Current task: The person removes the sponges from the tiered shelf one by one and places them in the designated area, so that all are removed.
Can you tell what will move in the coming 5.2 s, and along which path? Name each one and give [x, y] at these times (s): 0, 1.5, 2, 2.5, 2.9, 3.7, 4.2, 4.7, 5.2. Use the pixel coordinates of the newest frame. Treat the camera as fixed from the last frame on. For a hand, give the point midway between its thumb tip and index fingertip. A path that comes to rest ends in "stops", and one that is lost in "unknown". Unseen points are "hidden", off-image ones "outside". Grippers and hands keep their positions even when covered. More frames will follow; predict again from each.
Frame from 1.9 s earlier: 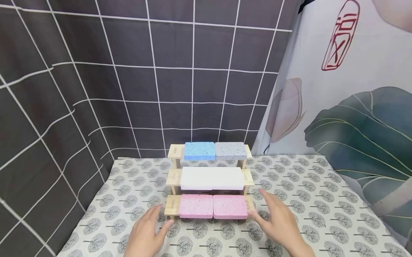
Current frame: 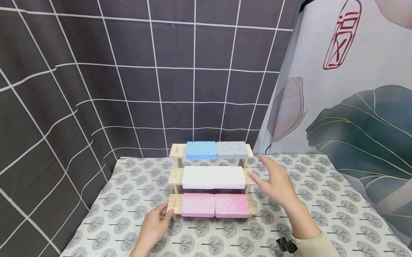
gray sponge: [232, 149] [232, 149] [232, 149] [233, 149] [234, 149] [242, 148] [250, 151] [259, 154] [267, 154]
right hand: [257, 164] [246, 147] [243, 147] [239, 147] [241, 147] [249, 147] [258, 149] [267, 152] [275, 153]

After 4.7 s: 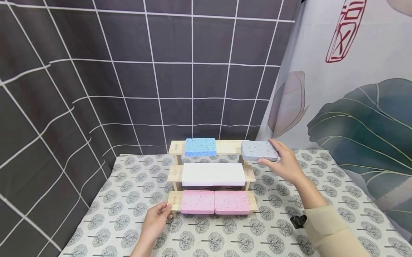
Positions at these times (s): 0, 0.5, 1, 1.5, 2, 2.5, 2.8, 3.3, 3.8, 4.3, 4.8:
gray sponge: [259, 151] [267, 151] [272, 152] [274, 158] [274, 164] [272, 168] [270, 170] [269, 174] [268, 176] [268, 180] [268, 180]
right hand: [267, 149] [276, 150] [282, 151] [284, 159] [284, 164] [280, 168] [279, 170] [278, 174] [278, 177] [281, 172] [279, 159]

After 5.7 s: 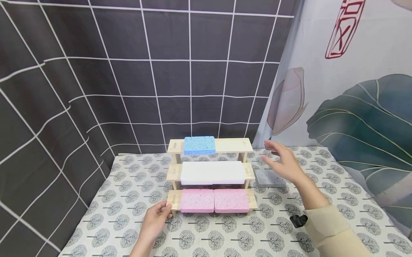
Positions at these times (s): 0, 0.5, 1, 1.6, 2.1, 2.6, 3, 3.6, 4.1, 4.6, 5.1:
right hand: [266, 149] [259, 147] [253, 145] [247, 146] [241, 146] [235, 146] [231, 147] [226, 145] [223, 143] [217, 143] [212, 143]

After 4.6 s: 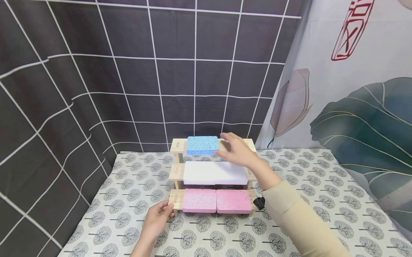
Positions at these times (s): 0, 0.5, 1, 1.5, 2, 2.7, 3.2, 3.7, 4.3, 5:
blue sponge: [203, 145] [203, 145] [203, 145] [203, 145] [204, 145] [207, 145] [213, 146] [221, 146] [234, 147] [246, 147]
right hand: [220, 143] [216, 143] [210, 143] [210, 144] [212, 144] [215, 144] [222, 145] [230, 146] [243, 146] [256, 146]

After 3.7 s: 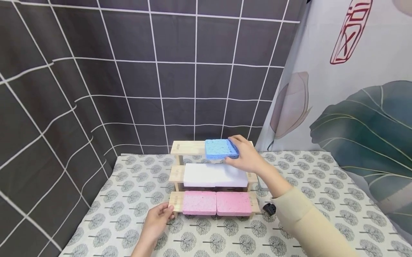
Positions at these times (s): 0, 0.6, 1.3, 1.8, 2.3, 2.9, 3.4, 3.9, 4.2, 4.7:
blue sponge: [221, 148] [234, 149] [246, 149] [253, 149] [260, 150] [266, 150] [270, 150] [274, 152] [276, 156] [276, 164]
right hand: [230, 148] [243, 148] [256, 148] [263, 149] [270, 149] [275, 150] [279, 150] [284, 152] [285, 156] [285, 163]

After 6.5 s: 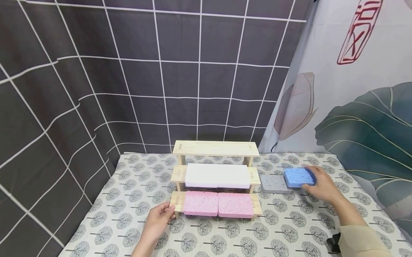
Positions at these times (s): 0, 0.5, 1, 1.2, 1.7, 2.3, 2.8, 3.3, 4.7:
blue sponge: [299, 177] [306, 180] [305, 182] [307, 182] [311, 183] stops
right hand: [309, 177] [315, 181] [314, 182] [316, 182] [311, 174] [293, 165] [281, 164] [270, 165] [246, 171]

